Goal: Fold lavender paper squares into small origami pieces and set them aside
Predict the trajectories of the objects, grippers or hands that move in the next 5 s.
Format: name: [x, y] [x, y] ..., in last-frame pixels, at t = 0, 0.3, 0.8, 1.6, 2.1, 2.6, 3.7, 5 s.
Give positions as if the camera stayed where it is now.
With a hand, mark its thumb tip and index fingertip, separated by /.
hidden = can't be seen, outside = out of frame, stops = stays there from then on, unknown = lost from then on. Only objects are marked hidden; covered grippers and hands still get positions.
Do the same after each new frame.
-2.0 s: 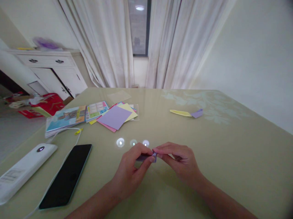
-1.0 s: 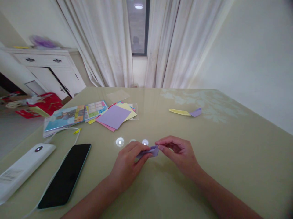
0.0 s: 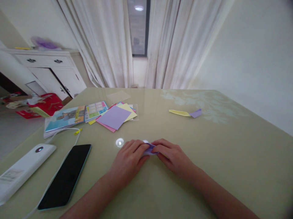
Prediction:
left hand: [145, 153]/[149, 148] [138, 149]/[145, 148] [146, 149]/[149, 152] [147, 149]/[148, 150] [147, 153]/[148, 151] [146, 156]/[148, 157] [144, 153]/[147, 150] [145, 150]/[148, 151]
right hand: [157, 151]/[151, 154] [161, 148]/[156, 146] [155, 150]/[152, 146] [154, 152]/[149, 151] [152, 153]/[150, 152] [152, 153]/[150, 152] [154, 150]/[154, 152] [152, 150]/[152, 150]

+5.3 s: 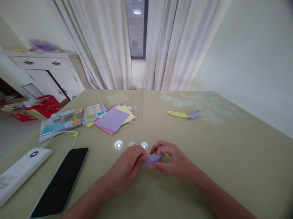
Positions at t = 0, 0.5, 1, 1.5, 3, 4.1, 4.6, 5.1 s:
folded lavender origami boat: [152, 160] [147, 168] [150, 168] [152, 168] [155, 154] [153, 162] [147, 147] [150, 146]
left hand: [147, 155]/[145, 163] [140, 153]/[143, 165] [149, 161]/[149, 167] [149, 164]/[151, 162] [154, 177]/[163, 177] [143, 148]/[145, 146] [135, 140]/[135, 139] [138, 145]/[139, 142]
right hand: [149, 166]/[156, 164] [152, 174]/[156, 173] [151, 169]/[154, 169] [153, 163]/[154, 163] [155, 147]/[155, 140] [153, 154]/[151, 152] [157, 149]/[158, 146] [161, 146]/[159, 145]

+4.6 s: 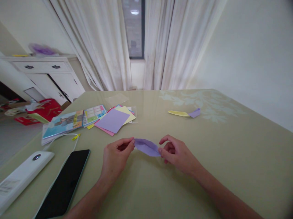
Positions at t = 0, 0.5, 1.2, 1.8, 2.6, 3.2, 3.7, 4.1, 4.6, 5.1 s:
folded lavender origami boat: [147, 147] [150, 146] [149, 162] [148, 162] [152, 151] [203, 118] [206, 117] stops
lavender paper square: [113, 120] [113, 120] [113, 120] [113, 120] [113, 120] [113, 120] [113, 120] [116, 122] [154, 141] [154, 146]
left hand: [136, 141]/[136, 139] [139, 145]/[140, 142] [146, 160]/[142, 164] [139, 160]/[136, 160] [133, 147]/[139, 137] [121, 129]/[118, 123] [120, 130]/[118, 125] [119, 132]/[117, 127] [143, 149]/[149, 147] [143, 145]/[144, 149]
right hand: [158, 148]/[159, 146] [162, 145]/[160, 145] [161, 165]/[164, 163] [162, 163]/[162, 164] [167, 152]/[166, 150] [198, 120]/[195, 117] [169, 135]/[166, 131] [166, 138]/[164, 133] [163, 150]/[157, 147] [165, 148]/[169, 152]

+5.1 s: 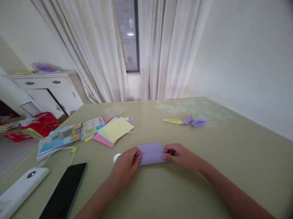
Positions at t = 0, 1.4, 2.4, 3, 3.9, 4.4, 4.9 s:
lavender paper square: [151, 154] [153, 161] [157, 165] [156, 168] [155, 165] stops
left hand: [141, 155]/[141, 159] [141, 159]/[142, 158] [150, 188]/[157, 175] [150, 191]/[156, 179] [148, 183]/[151, 175] [151, 180]/[150, 174] [148, 178]/[150, 174]
right hand: [162, 157]/[167, 160] [165, 157]/[167, 160] [167, 158]/[170, 160] [167, 160]/[171, 163] [167, 160]/[172, 164] stops

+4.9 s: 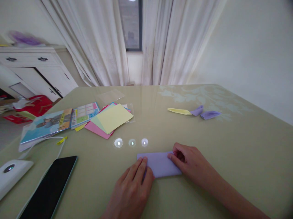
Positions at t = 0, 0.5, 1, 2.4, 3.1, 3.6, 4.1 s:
lavender paper square: [159, 165] [158, 165] [159, 166] [159, 161] [156, 164] [154, 139] [155, 170]
left hand: [148, 175]/[150, 169] [149, 176]/[152, 167] [146, 178]/[151, 167] [143, 178]/[152, 167] [143, 181]/[150, 167] [141, 157]/[144, 154] [142, 155]/[140, 147]
right hand: [169, 154]/[176, 160] [170, 155]/[176, 160] [171, 155]/[177, 161] outside/[151, 175] [181, 215]/[176, 173] [172, 136]/[168, 121] [156, 157]/[155, 161]

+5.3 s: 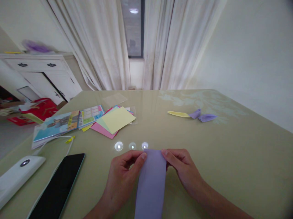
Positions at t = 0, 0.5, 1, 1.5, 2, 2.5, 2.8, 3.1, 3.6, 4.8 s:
lavender paper square: [152, 182] [153, 186] [136, 162] [146, 175] [154, 151] [153, 160] [148, 153] [153, 167] [154, 173] [153, 169]
left hand: [147, 154]/[149, 156] [146, 156]/[147, 143] [128, 139]/[126, 140] [134, 143]/[132, 146] [150, 157]/[148, 163] [143, 159]/[142, 159] [137, 157]/[142, 159] [136, 178]/[151, 178] [140, 190]/[144, 191] [140, 178]/[137, 178]
right hand: [161, 149]/[164, 169] [153, 160]/[167, 177] [152, 166]/[159, 181] [151, 164]/[155, 171] [158, 149]/[160, 137] [160, 154]/[159, 139] [159, 165]/[153, 148] [168, 175]/[160, 175] [176, 207]/[170, 191] [169, 175]/[176, 178]

